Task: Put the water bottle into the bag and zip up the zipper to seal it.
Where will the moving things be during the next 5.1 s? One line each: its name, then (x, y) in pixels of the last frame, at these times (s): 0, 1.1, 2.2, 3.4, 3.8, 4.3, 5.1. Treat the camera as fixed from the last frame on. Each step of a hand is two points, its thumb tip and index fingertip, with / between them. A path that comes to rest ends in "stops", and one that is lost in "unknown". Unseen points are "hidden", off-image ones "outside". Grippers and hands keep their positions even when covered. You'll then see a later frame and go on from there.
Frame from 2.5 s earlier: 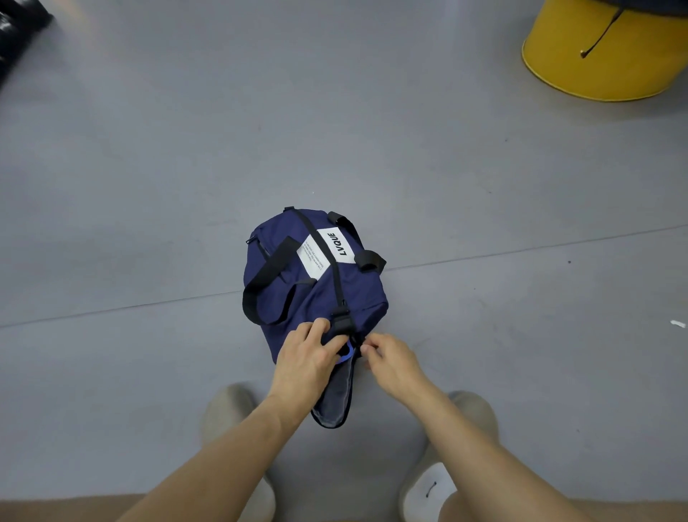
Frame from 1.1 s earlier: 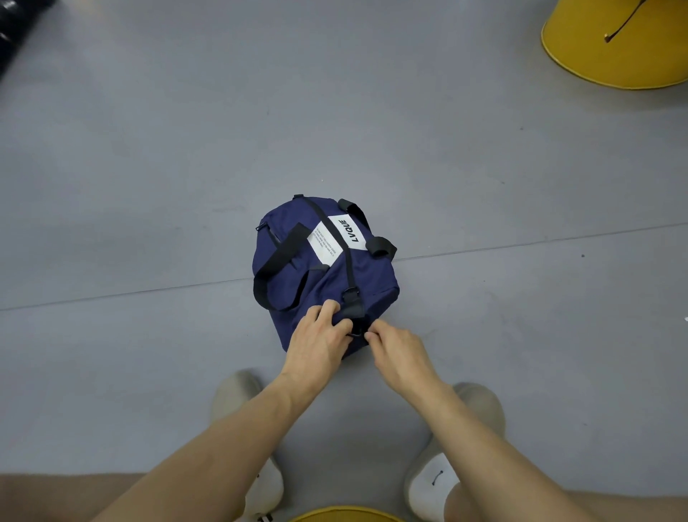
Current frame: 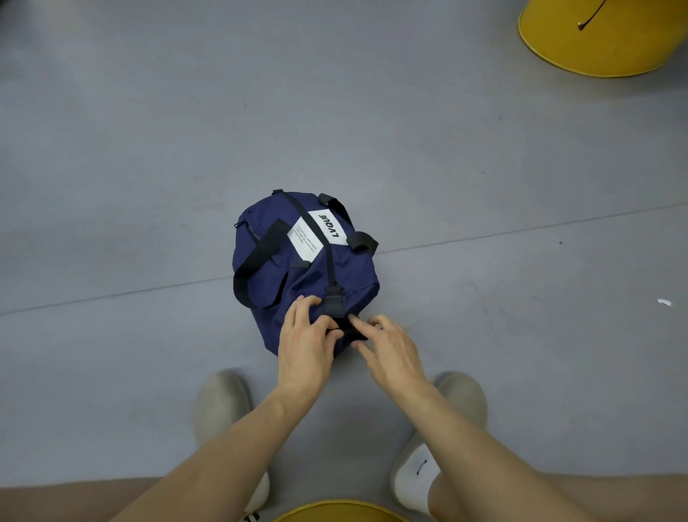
left hand: (336, 333)/(331, 332) (312, 338)/(310, 344) (284, 362)/(283, 368) (289, 378)/(283, 376) (239, 302)/(233, 276) (253, 215)/(263, 191) (226, 196)/(239, 184)
right hand: (354, 340)/(349, 316) (367, 325)/(371, 323) (341, 337)/(345, 329) (313, 354)/(302, 352) (308, 355)/(300, 344) (331, 345)/(323, 315) (383, 259)/(357, 253)

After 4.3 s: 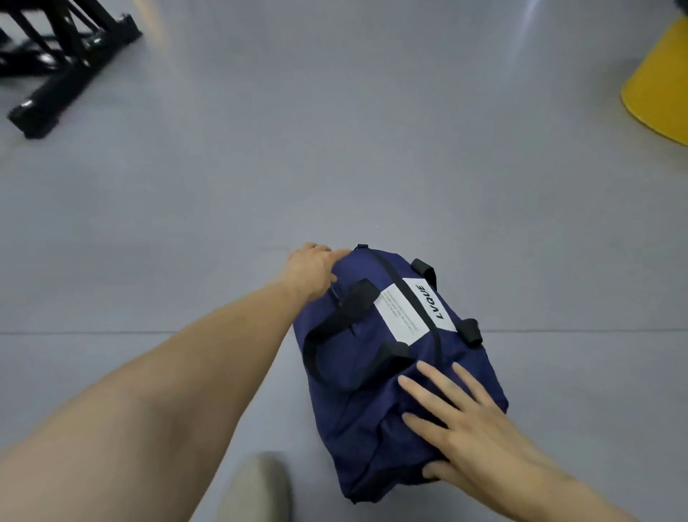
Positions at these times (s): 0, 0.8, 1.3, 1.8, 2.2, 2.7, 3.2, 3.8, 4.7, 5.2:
navy blue duffel bag: (392, 364) (387, 335) (384, 293) (385, 287) (385, 296) (377, 299) (378, 303) (382, 298) (378, 300) (407, 300)
left hand: (332, 273)/(347, 246) (304, 245)/(319, 234) (274, 252)/(288, 243) (279, 285)/(292, 263) (281, 307)/(294, 282) (281, 320)/(291, 293) (279, 325)/(288, 298) (290, 335)/(298, 310) (280, 340)/(293, 332) (369, 373)/(381, 363)
right hand: (428, 478)/(415, 425) (500, 360)/(466, 346) (517, 269)/(500, 263) (494, 277)/(481, 262) (405, 311)/(413, 319) (362, 233)/(363, 206) (349, 290)/(349, 260) (305, 365)/(306, 345) (387, 320)/(389, 327) (448, 296)/(443, 299)

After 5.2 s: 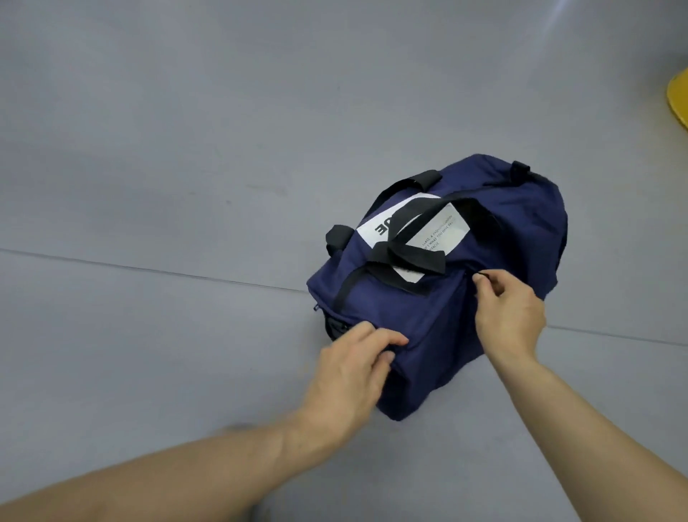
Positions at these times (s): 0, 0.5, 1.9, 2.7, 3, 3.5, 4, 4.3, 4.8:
navy blue duffel bag: (441, 269) (495, 279) (550, 279) (550, 280) (540, 280) (540, 281) (530, 294) (486, 290) (492, 305)
left hand: (385, 352)/(402, 341) (411, 365)/(414, 354) (522, 358)/(529, 355) (503, 375)/(507, 360) (484, 375)/(498, 349) (476, 380)/(494, 349) (495, 436)/(536, 392) (529, 465)/(564, 408) (474, 333)/(498, 314)
right hand: (487, 272)/(478, 276) (568, 298)/(558, 295) (484, 385)/(501, 374) (528, 392)/(526, 398) (586, 418)/(588, 428) (627, 415)/(616, 411) (582, 366)/(562, 355) (577, 340)/(556, 338) (618, 324)/(625, 299)

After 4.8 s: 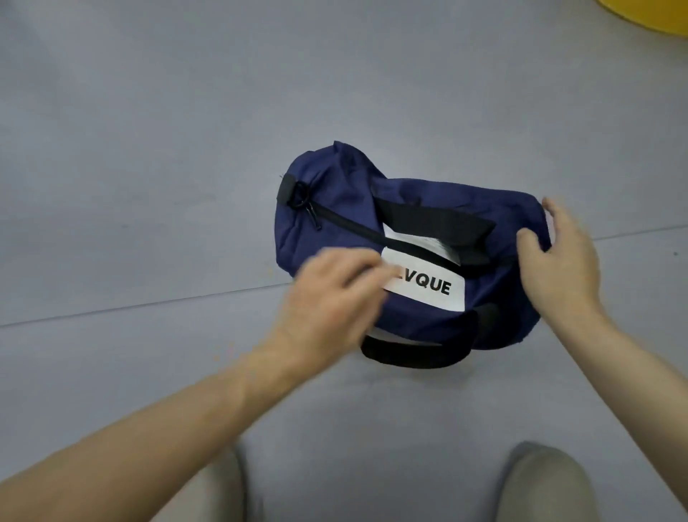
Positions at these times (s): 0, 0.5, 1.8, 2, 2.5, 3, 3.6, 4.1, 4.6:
navy blue duffel bag: (412, 251) (416, 251) (414, 248) (415, 249) (415, 247) (418, 252) (368, 282) (300, 294) (287, 301)
left hand: (372, 284)/(387, 259) (306, 252)/(315, 239) (304, 250)/(312, 245) (301, 253)/(309, 235) (306, 253)/(307, 224) (324, 253)/(314, 215) (248, 188)/(260, 163) (255, 181)/(227, 155) (224, 300)/(205, 254)
right hand: (523, 234)/(529, 207) (304, 306)/(299, 281) (403, 324)/(418, 347) (403, 325)/(419, 346) (407, 329)/(415, 333) (469, 230)/(477, 181) (455, 264)/(467, 282) (380, 330)/(397, 344) (358, 303)/(367, 300)

